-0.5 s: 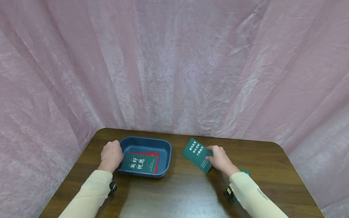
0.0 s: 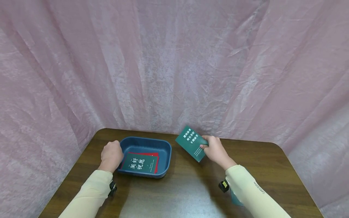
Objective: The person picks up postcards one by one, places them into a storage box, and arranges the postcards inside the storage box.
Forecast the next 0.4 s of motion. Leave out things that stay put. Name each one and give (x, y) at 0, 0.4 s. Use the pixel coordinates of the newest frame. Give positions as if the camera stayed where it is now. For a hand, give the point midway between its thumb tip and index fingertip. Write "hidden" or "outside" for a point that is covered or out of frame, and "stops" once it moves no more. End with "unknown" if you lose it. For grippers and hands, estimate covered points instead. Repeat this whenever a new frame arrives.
green postcard with three lines of large white text: (192, 144) (179, 136)
right hand: (198, 141) (186, 133)

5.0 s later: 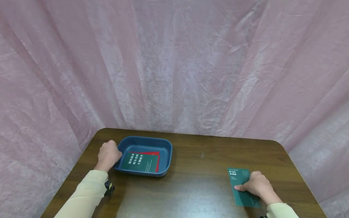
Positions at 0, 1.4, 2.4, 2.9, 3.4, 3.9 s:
green postcard with small white heading and faint script: (244, 187) (225, 170) (199, 148) (180, 144) (163, 145) (146, 146)
right hand: (242, 182) (226, 160) (201, 139) (181, 134) (162, 135) (143, 137)

